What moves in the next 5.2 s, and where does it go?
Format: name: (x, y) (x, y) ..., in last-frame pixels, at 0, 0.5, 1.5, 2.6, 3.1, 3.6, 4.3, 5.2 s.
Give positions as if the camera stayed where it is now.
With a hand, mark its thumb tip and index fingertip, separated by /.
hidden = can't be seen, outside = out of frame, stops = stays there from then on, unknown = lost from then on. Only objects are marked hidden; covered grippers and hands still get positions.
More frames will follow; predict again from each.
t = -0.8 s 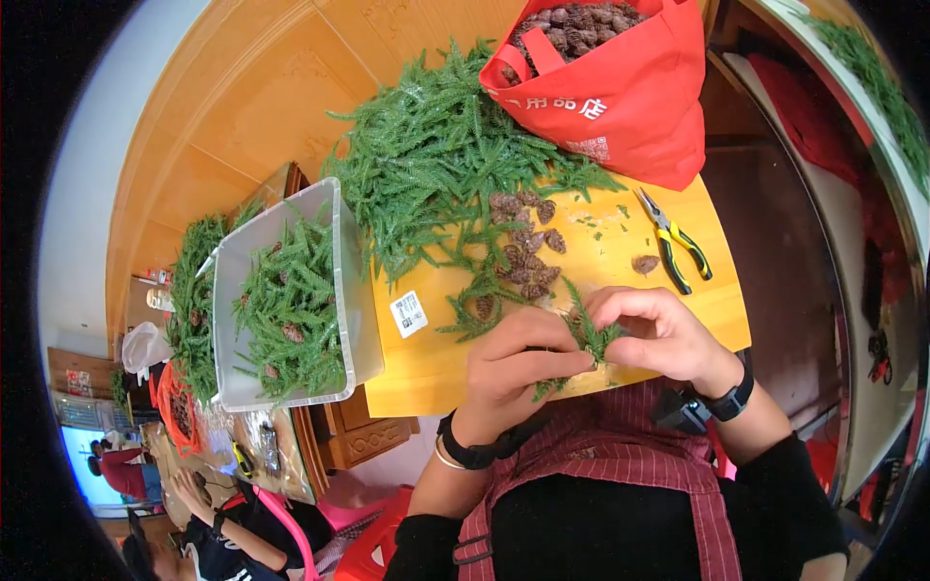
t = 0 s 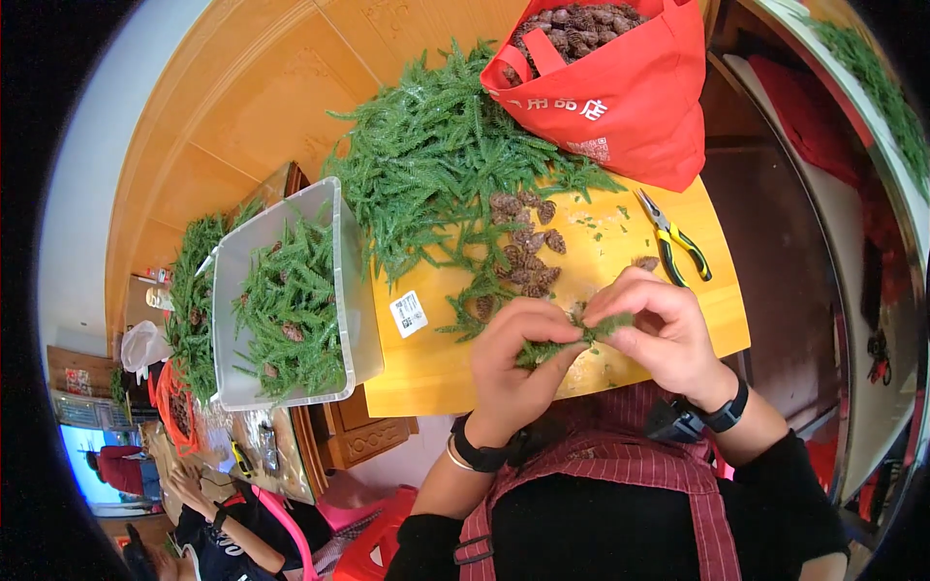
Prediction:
left hand: (580, 343)/(569, 335) (583, 322)/(574, 314) (582, 342)/(580, 337) (584, 342)/(569, 333) (589, 342)/(574, 333) (577, 328)/(567, 316) (592, 339)/(582, 308) (578, 323)/(577, 307)
right hand: (601, 344)/(601, 326) (605, 325)/(612, 314) (647, 321)/(654, 299) (611, 360)/(608, 317) (617, 346)/(608, 319) (614, 378)/(612, 299) (621, 319)/(627, 304) (616, 312)/(605, 288)

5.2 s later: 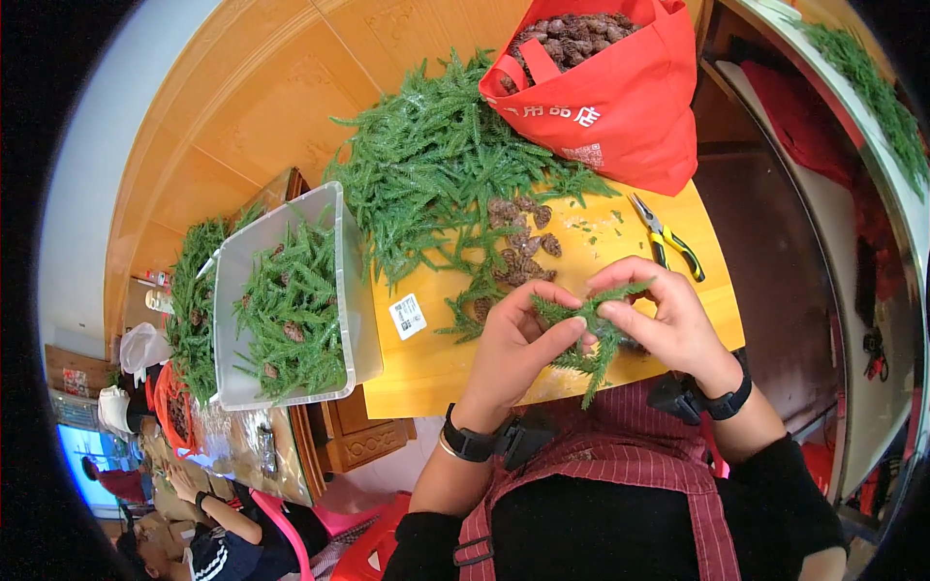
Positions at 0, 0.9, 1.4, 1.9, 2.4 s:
green artificial pine sprig: (593, 320) (587, 322) (573, 311) (548, 282) (552, 303)
yellow and black needle-nose pliers: (663, 237) (663, 237) (662, 239) (658, 294) (614, 316)
left hand: (573, 320)/(573, 304) (581, 345)/(576, 305) (564, 326)/(546, 306) (539, 314)/(529, 306) (554, 321)/(534, 317)
right hand: (610, 308)/(599, 286) (642, 268)/(644, 240) (671, 259)/(684, 244) (705, 336)/(654, 303) (635, 363)/(644, 345)

